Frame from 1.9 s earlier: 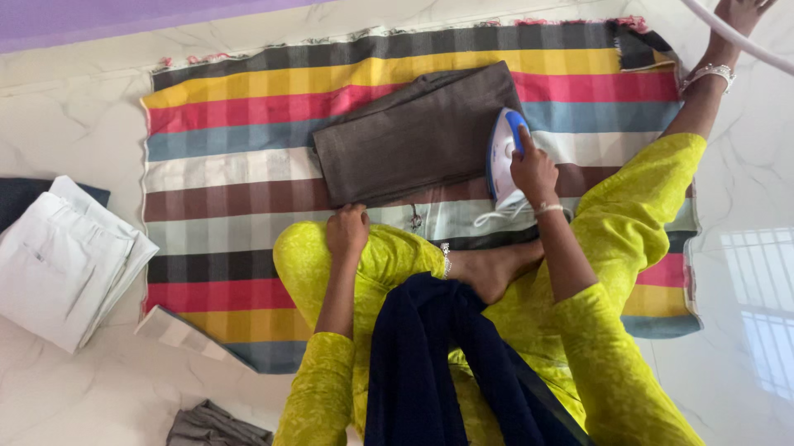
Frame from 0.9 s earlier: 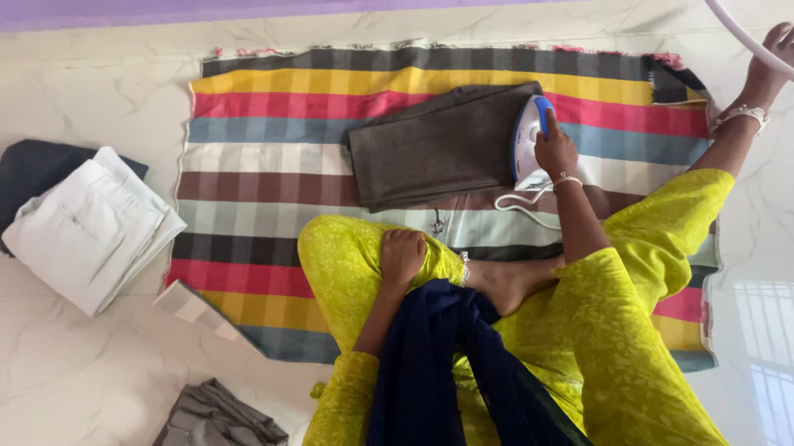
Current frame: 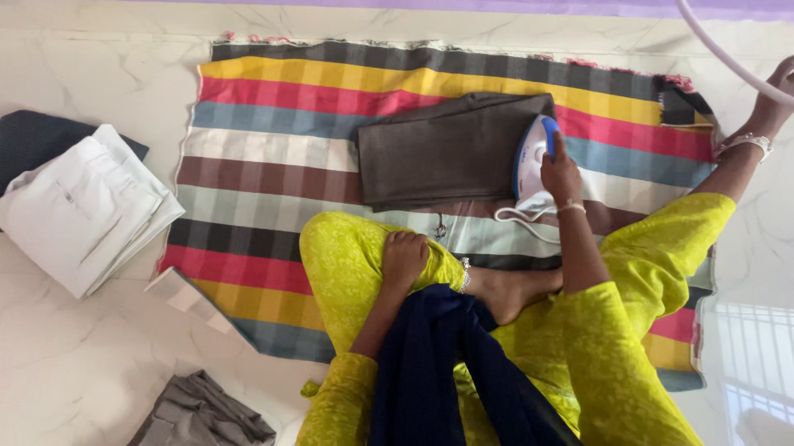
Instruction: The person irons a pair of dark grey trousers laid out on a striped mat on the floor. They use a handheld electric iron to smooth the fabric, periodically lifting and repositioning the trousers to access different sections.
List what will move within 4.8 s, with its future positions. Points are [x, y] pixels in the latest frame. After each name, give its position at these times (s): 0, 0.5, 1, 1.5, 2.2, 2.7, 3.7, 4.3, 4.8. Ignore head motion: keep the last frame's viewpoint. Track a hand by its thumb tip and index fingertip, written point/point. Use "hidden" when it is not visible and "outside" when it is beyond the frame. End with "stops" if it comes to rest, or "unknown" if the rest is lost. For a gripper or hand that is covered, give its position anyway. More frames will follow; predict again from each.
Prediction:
blue and white electric iron: [536, 164] [540, 167] [528, 194] [536, 160] [533, 149] [518, 189] [500, 150] [501, 192] [493, 197]
right hand: [547, 154]/[559, 128] [551, 161]/[563, 135] [537, 196]/[550, 167] [547, 153]/[560, 126] [544, 141]/[555, 113] [529, 188]/[537, 157] [506, 143]/[511, 115] [508, 188]/[513, 158] [498, 195]/[502, 166]

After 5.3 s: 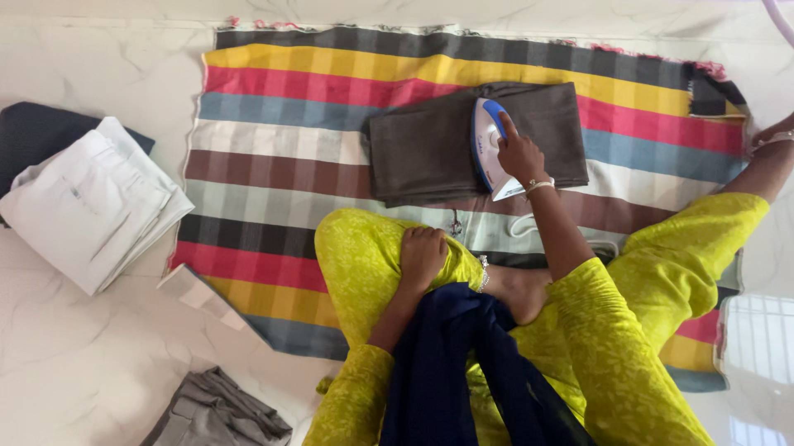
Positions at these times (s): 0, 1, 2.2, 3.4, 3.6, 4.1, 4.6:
blue and white electric iron: [495, 149] [492, 187] [468, 159] [453, 155] [452, 156] [442, 156] [426, 179]
right hand: [499, 143]/[504, 112] [496, 187]/[501, 155] [473, 156]/[475, 125] [454, 150]/[459, 118] [455, 159]/[461, 121] [446, 155]/[449, 119] [427, 181]/[426, 146]

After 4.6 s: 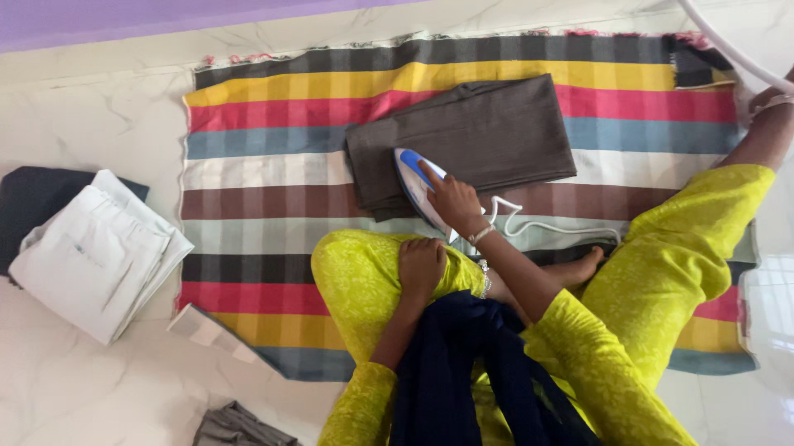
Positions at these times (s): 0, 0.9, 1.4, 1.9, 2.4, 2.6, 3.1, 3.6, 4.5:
blue and white electric iron: [427, 192] [417, 179] [414, 188] [426, 202] [450, 204] [446, 196] [464, 203] [460, 160] [483, 202]
right hand: [428, 193]/[422, 160] [415, 174]/[411, 144] [409, 185]/[406, 154] [423, 203]/[423, 170] [442, 205]/[450, 175] [441, 191]/[450, 161] [457, 202]/[467, 172] [454, 151]/[469, 124] [478, 198]/[494, 168]

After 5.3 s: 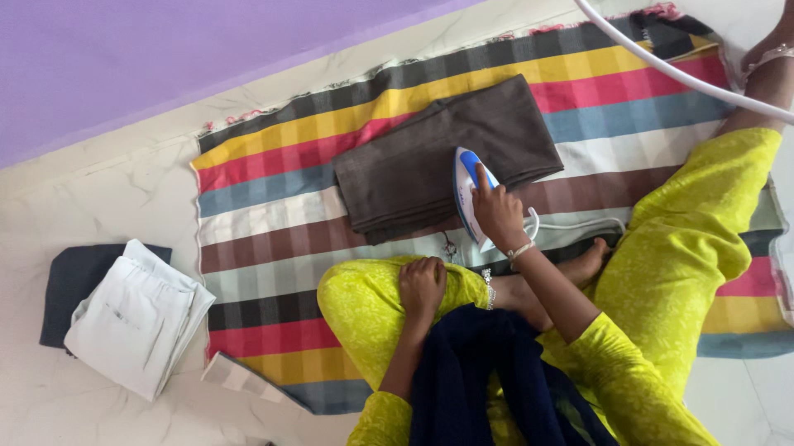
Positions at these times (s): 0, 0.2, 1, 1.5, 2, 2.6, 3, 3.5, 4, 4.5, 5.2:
blue and white electric iron: [476, 197] [502, 158] [513, 143] [515, 184] [534, 172] [540, 173] [541, 142] [546, 156] [514, 177] [530, 149] [535, 147]
left hand: [442, 263]/[439, 266] [460, 260]/[456, 263] [448, 258]/[445, 263] [447, 260]/[443, 263] [449, 261]/[445, 264] [449, 259]/[445, 263] [452, 260]/[448, 262] [452, 260]/[450, 262] [437, 263]/[434, 264] [449, 260]/[447, 262] [460, 258]/[457, 262]
right hand: [473, 194]/[482, 163] [499, 146]/[512, 117] [514, 134]/[531, 104] [515, 176]/[531, 148] [537, 165]/[562, 139] [542, 166]/[565, 137] [545, 128]/[564, 100] [545, 144]/[567, 114] [515, 169]/[528, 137] [533, 136]/[548, 104] [538, 135]/[555, 102]

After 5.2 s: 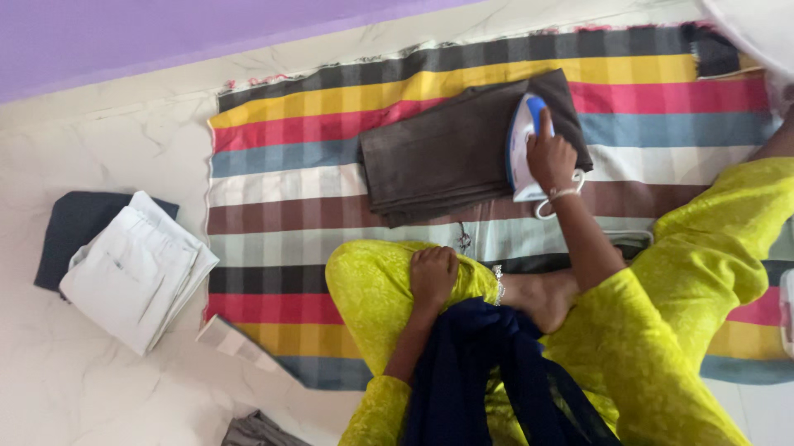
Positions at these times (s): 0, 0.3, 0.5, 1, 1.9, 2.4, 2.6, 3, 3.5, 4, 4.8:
blue and white electric iron: [527, 147] [499, 179] [507, 136] [492, 183] [475, 146] [463, 177] [467, 148] [460, 198] [454, 174] [449, 153] [446, 154]
right hand: [531, 136]/[549, 105] [501, 176]/[514, 145] [511, 125]/[526, 95] [493, 179]/[503, 148] [474, 137]/[481, 107] [467, 175]/[470, 146] [466, 139]/[471, 109] [457, 195]/[460, 164] [452, 169]/[454, 139] [449, 144]/[450, 115] [445, 148]/[446, 118]

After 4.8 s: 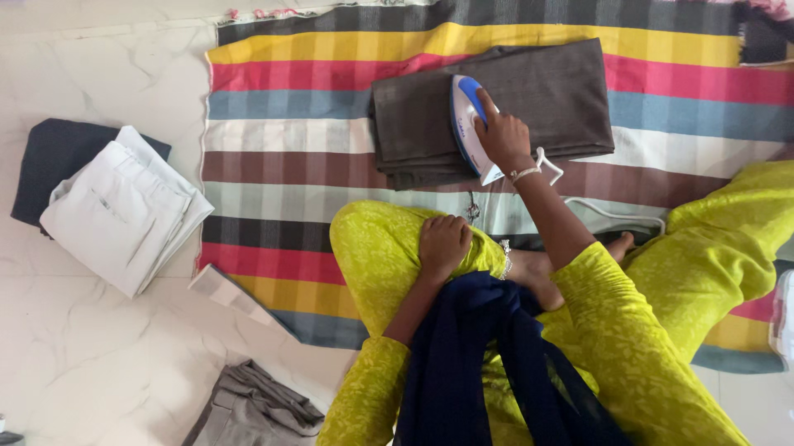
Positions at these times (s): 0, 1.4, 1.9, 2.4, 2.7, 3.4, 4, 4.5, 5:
blue and white electric iron: [474, 128] [438, 168] [429, 155] [433, 129] [452, 170] [465, 167] [473, 157] [482, 120] [502, 114]
right hand: [475, 121]/[480, 87] [438, 170]/[433, 139] [427, 154]/[424, 123] [429, 123]/[433, 91] [449, 167]/[454, 135] [460, 164]/[470, 131] [472, 158]/[484, 124] [479, 113]/[494, 80] [502, 101]/[517, 69]

